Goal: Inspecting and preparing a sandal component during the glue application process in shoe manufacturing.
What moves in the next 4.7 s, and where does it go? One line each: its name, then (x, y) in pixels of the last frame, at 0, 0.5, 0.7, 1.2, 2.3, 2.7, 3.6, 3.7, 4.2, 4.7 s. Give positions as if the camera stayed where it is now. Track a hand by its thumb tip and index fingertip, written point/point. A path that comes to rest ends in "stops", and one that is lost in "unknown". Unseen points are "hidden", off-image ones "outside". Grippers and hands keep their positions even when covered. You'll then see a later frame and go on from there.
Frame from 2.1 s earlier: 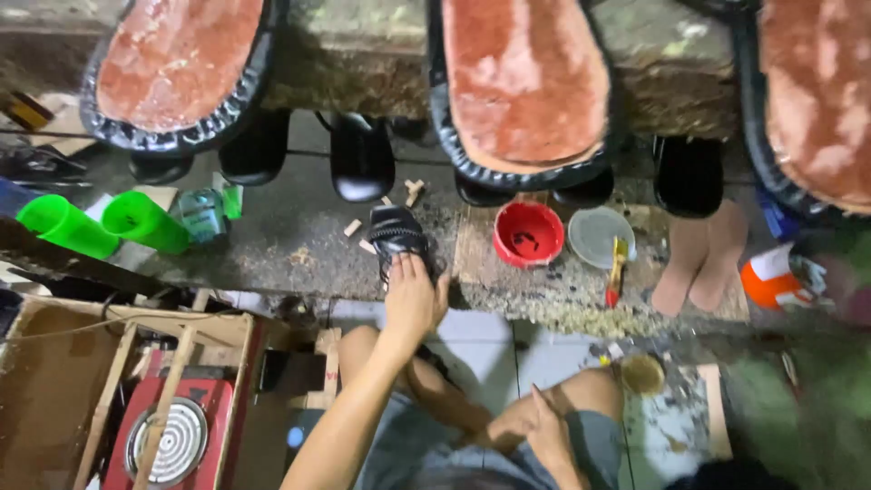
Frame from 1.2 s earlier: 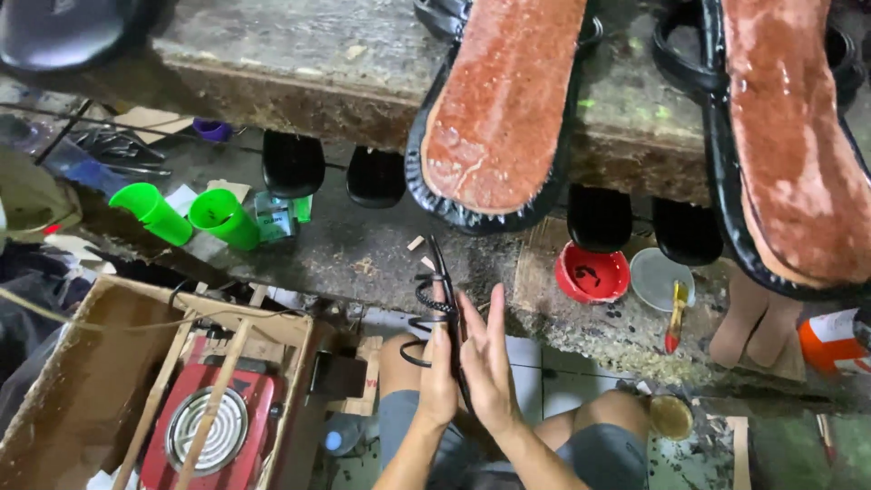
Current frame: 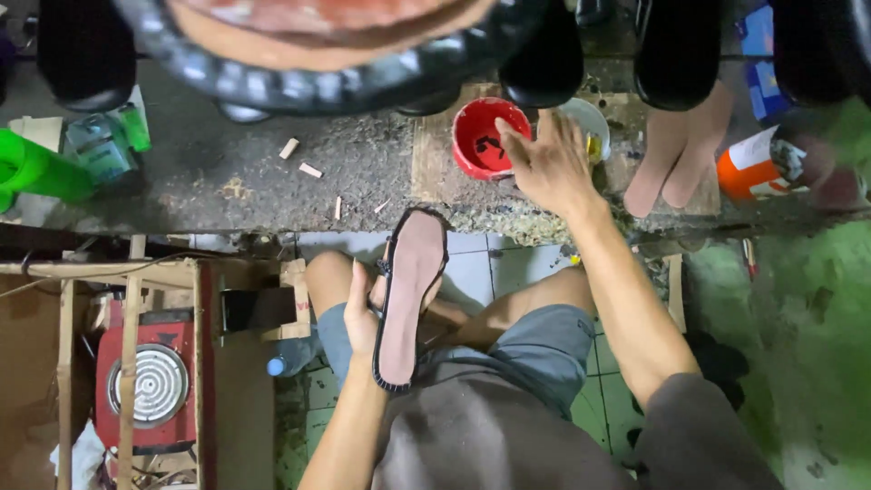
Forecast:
black strappy sandal with pink underside: (407, 297) (396, 322) (409, 334) (416, 353) (405, 346) (386, 341) (401, 343) (402, 344) (397, 339) (384, 339)
left hand: (356, 264)/(394, 238) (368, 310)/(383, 256) (385, 335)/(399, 272) (403, 347)/(421, 285) (379, 338)/(411, 296) (331, 318)/(380, 276) (345, 313)/(408, 275) (346, 316)/(409, 282) (345, 310)/(399, 275) (327, 313)/(379, 279)
right hand: (489, 134)/(513, 90) (502, 219)/(478, 199) (444, 313)/(429, 256) (453, 350)/(427, 306) (445, 330)/(421, 305) (480, 167)/(470, 142) (440, 317)/(414, 277) (434, 339)/(409, 298) (485, 187)/(476, 165) (493, 226)/(468, 211)

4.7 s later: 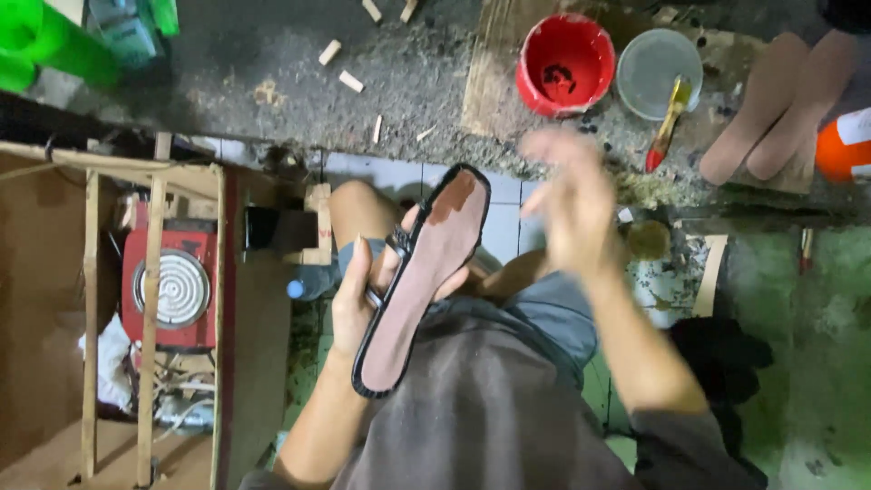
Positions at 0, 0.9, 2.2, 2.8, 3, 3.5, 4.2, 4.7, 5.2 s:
black strappy sandal with pink underside: (418, 278) (446, 282) (441, 275) (408, 256) (407, 254) (442, 264) (447, 269) (438, 264) (411, 258)
left hand: (361, 240)/(419, 213) (408, 256)/(462, 220) (409, 253)/(468, 250) (339, 227)/(382, 262) (339, 228)/(403, 198) (379, 230)/(447, 205) (396, 229)/(462, 207) (385, 221)/(447, 199) (343, 233)/(394, 230)
right hand: (557, 170)/(532, 148) (486, 283)/(461, 240) (494, 288)/(467, 249) (567, 56)/(606, 18) (576, 111)/(570, 84) (468, 277)/(446, 239) (461, 291)/(446, 257) (443, 299)/(431, 266) (588, 69)/(553, 75)

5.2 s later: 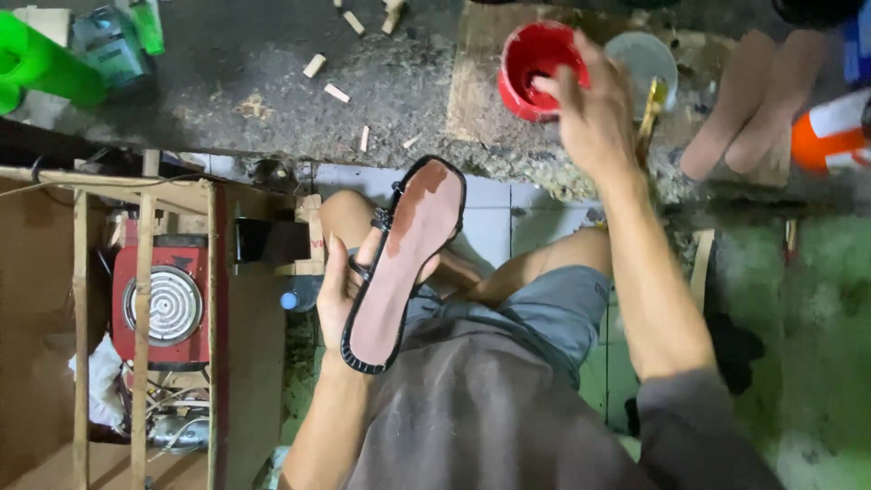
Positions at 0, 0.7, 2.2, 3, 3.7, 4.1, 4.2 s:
black strappy sandal with pink underside: (401, 261) (425, 257) (434, 254) (433, 259) (401, 242) (419, 229) (430, 232)
left hand: (333, 239)/(383, 234) (374, 229)/(424, 211) (374, 249)/(416, 230) (385, 242)/(430, 231) (346, 233)/(378, 212) (365, 223)/(395, 198) (374, 222)/(408, 193)
right hand: (566, 72)/(534, 79) (436, 286)/(421, 246) (459, 287)/(434, 250) (448, 337)/(429, 288) (540, 66)/(582, 24) (445, 326)/(416, 283) (428, 303)/(414, 241)

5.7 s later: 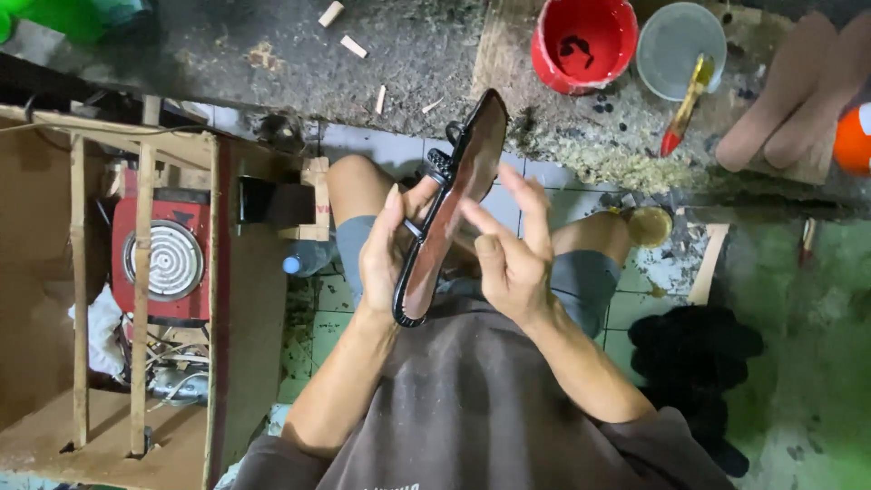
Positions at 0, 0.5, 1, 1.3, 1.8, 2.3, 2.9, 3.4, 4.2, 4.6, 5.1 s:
black strappy sandal with pink underside: (448, 207) (450, 202) (428, 214) (419, 201) (439, 184) (458, 205) (470, 217) (483, 236) (460, 238) (442, 222) (475, 246)
left hand: (389, 198)/(433, 174) (393, 201)/(437, 173) (379, 202)/(411, 173) (344, 201)/(396, 169) (348, 207)/(389, 143) (363, 202)/(415, 146) (391, 182)/(453, 149) (423, 178)/(471, 173) (407, 173)/(454, 196) (339, 198)/(403, 166) (398, 185)/(449, 174)
right hand: (471, 248)/(450, 219) (430, 308)/(415, 265) (554, 104)/(548, 65) (593, 37)/(623, 6) (440, 281)/(415, 227) (452, 313)/(420, 255) (456, 330)/(425, 281) (447, 317)/(426, 268) (525, 151)/(514, 111) (615, 31)/(588, 46) (441, 323)/(414, 262)

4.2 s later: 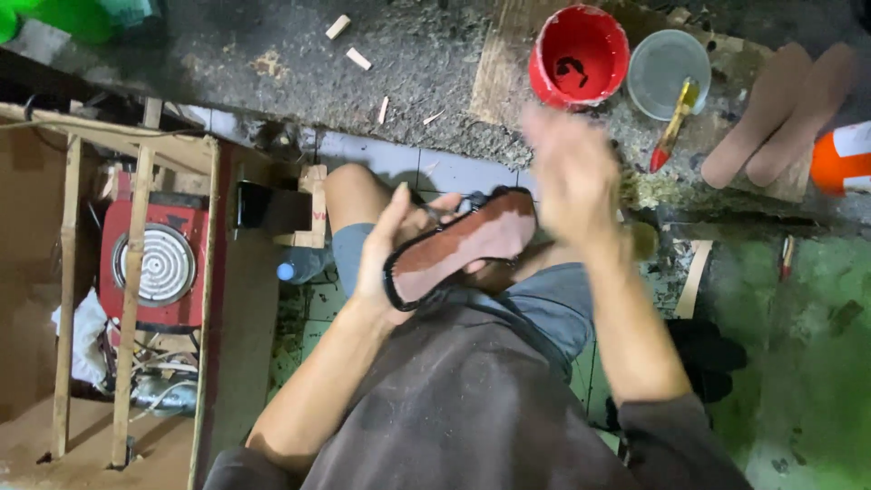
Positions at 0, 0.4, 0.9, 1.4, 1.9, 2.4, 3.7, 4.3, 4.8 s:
black strappy sandal with pink underside: (460, 246) (444, 231) (475, 255) (486, 293) (492, 308) (480, 297) (343, 218) (395, 290) (432, 312)
left hand: (411, 183)/(454, 207) (346, 205)/(406, 176) (403, 193)/(449, 186) (445, 192)/(485, 224) (457, 201)/(492, 245) (447, 198)/(478, 243) (285, 204)/(312, 229) (364, 252)/(359, 280) (416, 278)/(394, 308)
right hand: (525, 164)/(514, 127) (609, 56)/(583, 69) (442, 328)/(417, 268) (457, 315)/(427, 268) (450, 306)/(424, 260) (453, 296)/(430, 254) (483, 222)/(492, 157) (579, 150)/(559, 136) (472, 269)/(466, 222)

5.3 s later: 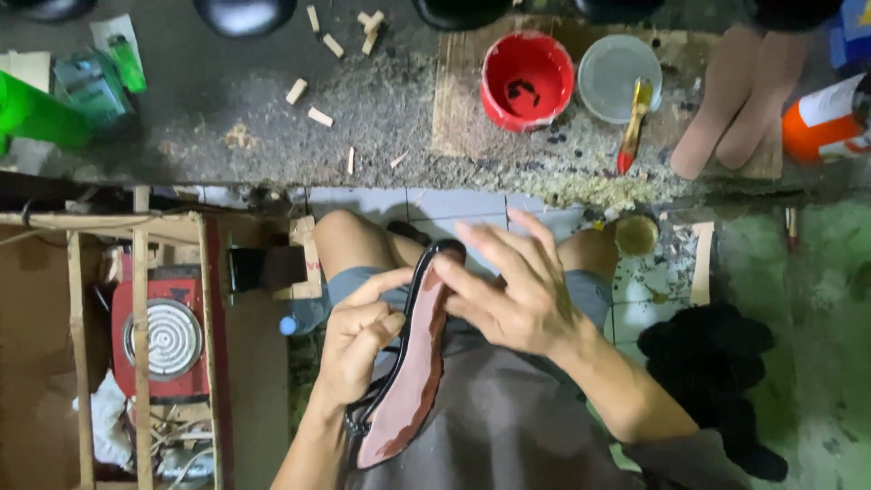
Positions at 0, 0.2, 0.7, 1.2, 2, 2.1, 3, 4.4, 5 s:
black strappy sandal with pink underside: (414, 357) (417, 356) (418, 353) (418, 346) (419, 336) stops
left hand: (396, 315)/(380, 350) (400, 317)/(383, 353) (403, 315)/(386, 346) (403, 306)/(386, 338) (396, 303)/(386, 327) (395, 300)/(388, 320) (406, 303)/(407, 324) (400, 304)/(399, 320) (401, 299)/(395, 317)
right hand: (446, 299)/(436, 256) (444, 301)/(435, 261) (443, 314)/(426, 275) (441, 314)/(427, 278) (449, 305)/(437, 258) (444, 328)/(423, 282) (452, 316)/(422, 295) (464, 303)/(443, 256) (452, 310)/(429, 271)

